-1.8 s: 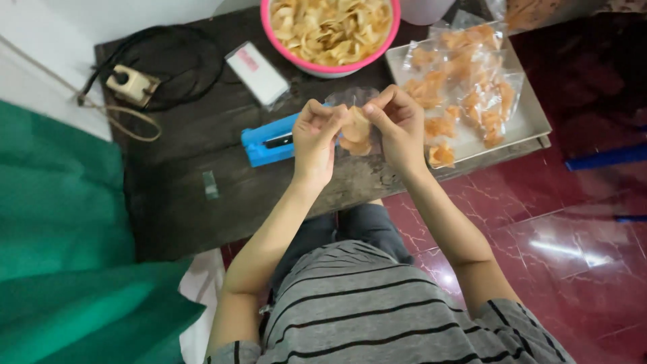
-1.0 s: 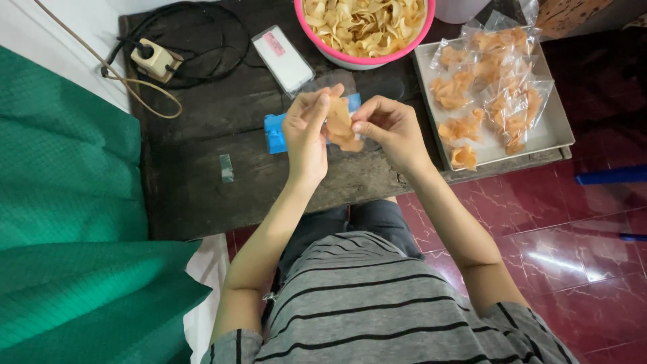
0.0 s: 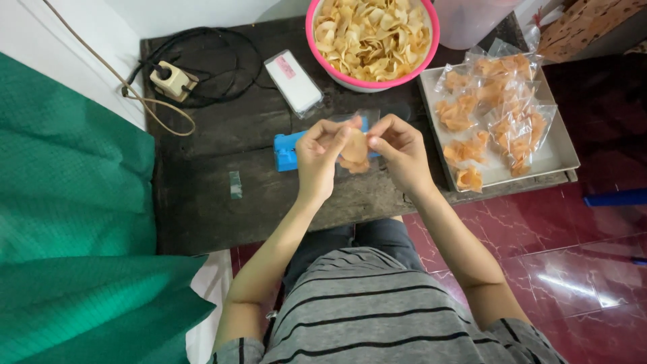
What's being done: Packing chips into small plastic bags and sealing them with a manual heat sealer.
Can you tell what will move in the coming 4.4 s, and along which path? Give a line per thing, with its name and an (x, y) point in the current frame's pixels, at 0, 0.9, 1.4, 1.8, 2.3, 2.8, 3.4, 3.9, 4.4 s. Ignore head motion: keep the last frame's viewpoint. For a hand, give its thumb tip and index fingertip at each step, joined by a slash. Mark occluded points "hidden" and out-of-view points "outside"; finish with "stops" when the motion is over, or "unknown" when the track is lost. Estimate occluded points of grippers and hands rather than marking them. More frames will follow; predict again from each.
small clear bag of chips: (355, 147) (338, 127) (365, 145) (360, 138) (346, 141) (353, 173) (355, 168) (360, 165) (351, 158)
left hand: (352, 127)/(349, 130) (320, 119)/(341, 110) (359, 139)/(351, 97) (347, 120)/(355, 107) (340, 124)/(339, 116) (316, 138)/(306, 143) (323, 107)/(325, 104) (328, 100)/(331, 97) (328, 100)/(328, 98)
right hand: (366, 138)/(370, 135) (343, 151)/(337, 143) (362, 132)/(365, 129) (370, 117)/(378, 107) (357, 135)/(362, 118) (364, 170)/(365, 168) (368, 161)/(366, 166) (371, 157)/(372, 163) (361, 150)/(362, 155)

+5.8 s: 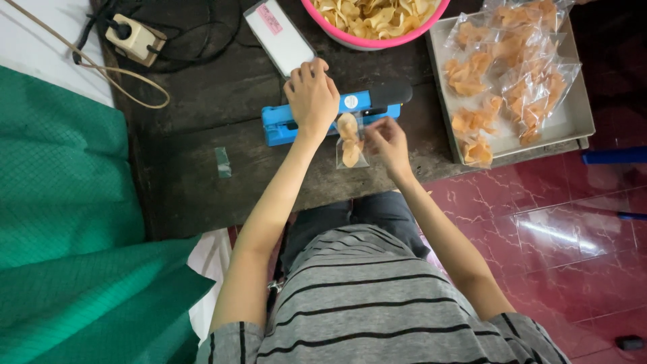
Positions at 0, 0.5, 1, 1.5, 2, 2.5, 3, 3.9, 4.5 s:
blue manual heat sealer: (334, 116) (333, 112) (334, 109) (333, 108) (332, 104) (333, 103) (333, 105) (333, 111) (331, 121)
left hand: (322, 78)/(324, 70) (326, 75)/(326, 72) (328, 72)/(329, 73) (330, 72)/(331, 71) (329, 63)/(334, 57) (323, 68)/(331, 52) (329, 68)/(331, 53) (318, 65)/(328, 56) (286, 107)/(309, 104)
right hand: (367, 126)/(371, 132) (390, 50)/(390, 45) (365, 53)/(360, 46) (368, 53)/(362, 48) (379, 46)/(366, 44) (382, 46)/(368, 44) (383, 47)/(369, 44) (385, 38)/(369, 38) (375, 107)/(361, 114)

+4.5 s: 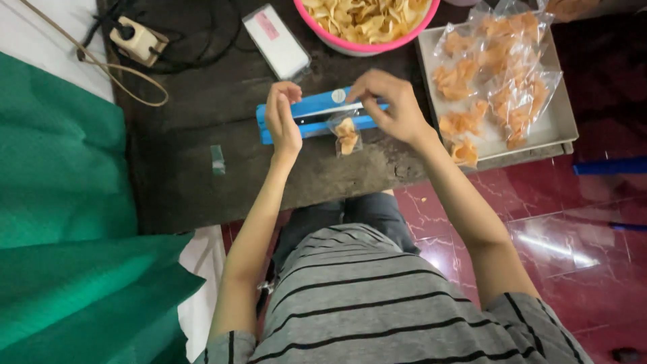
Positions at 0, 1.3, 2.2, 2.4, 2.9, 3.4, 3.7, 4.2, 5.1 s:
small clear bag of chips: (347, 135) (413, 127) (481, 45) (464, 49) (466, 49) (455, 52) stops
small clear bag of chips: (477, 112) (477, 112) (477, 112) (477, 112) (477, 112) (477, 112) (479, 106) (516, 98) (473, 105)
left hand: (278, 94)/(300, 94) (422, 132)/(420, 124) outside/(506, 5) (485, 16)/(484, 15) (484, 13)/(501, 3) (476, 101)/(487, 100) (477, 93)/(476, 96) (544, 75)/(544, 74) (501, 75)/(500, 67)
right hand: (361, 95)/(348, 101) (426, 133)/(429, 124) (507, 43)/(509, 43) (485, 51)/(490, 46) (510, 50)/(523, 34) (514, 122)/(516, 93) (491, 127)/(500, 100) (534, 102)/(539, 91) (503, 82)/(507, 78)

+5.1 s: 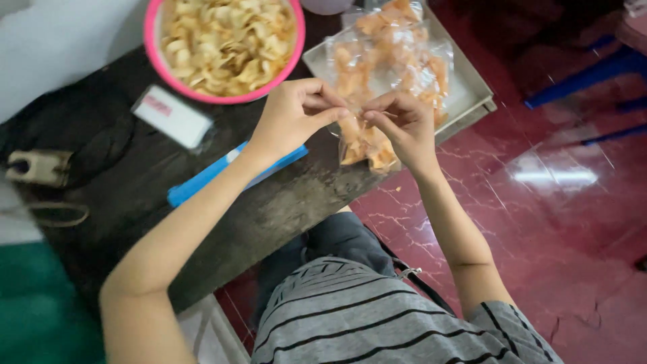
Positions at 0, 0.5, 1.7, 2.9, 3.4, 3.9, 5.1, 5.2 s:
blue manual heat sealer: (238, 172) (238, 172) (238, 172) (238, 172) (250, 169) stops
small clear bag of chips: (353, 135) (269, 201) (251, 207) (269, 191) (271, 187) (267, 184) stops
left hand: (348, 113)/(345, 105) (238, 201)/(232, 195) (211, 199)/(213, 189) (243, 203)/(244, 208) (207, 135)/(209, 140) (215, 133)/(210, 135) (220, 133)/(216, 133) (222, 133)/(215, 132)
right hand: (361, 113)/(363, 106) (268, 171)/(248, 184) (243, 189)/(247, 189) (260, 191)/(265, 186) (263, 187)/(262, 187) (257, 182)/(259, 185) (247, 118)/(239, 100) (240, 115)/(233, 99)

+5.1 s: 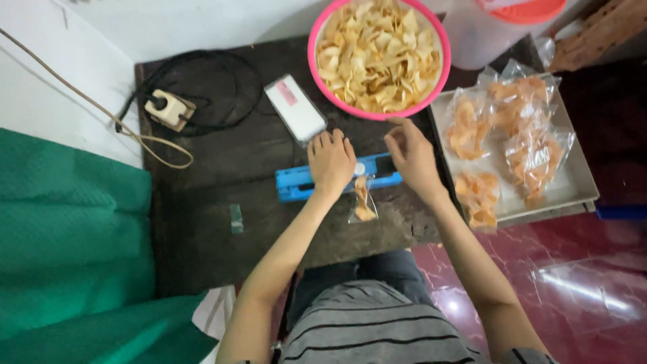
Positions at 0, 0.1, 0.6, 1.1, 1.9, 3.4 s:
right hand: (387, 138)/(388, 121) (377, 132)/(377, 117) (370, 131)/(373, 128) (369, 133)/(378, 132) (369, 134)/(378, 133) (386, 139)/(378, 133)

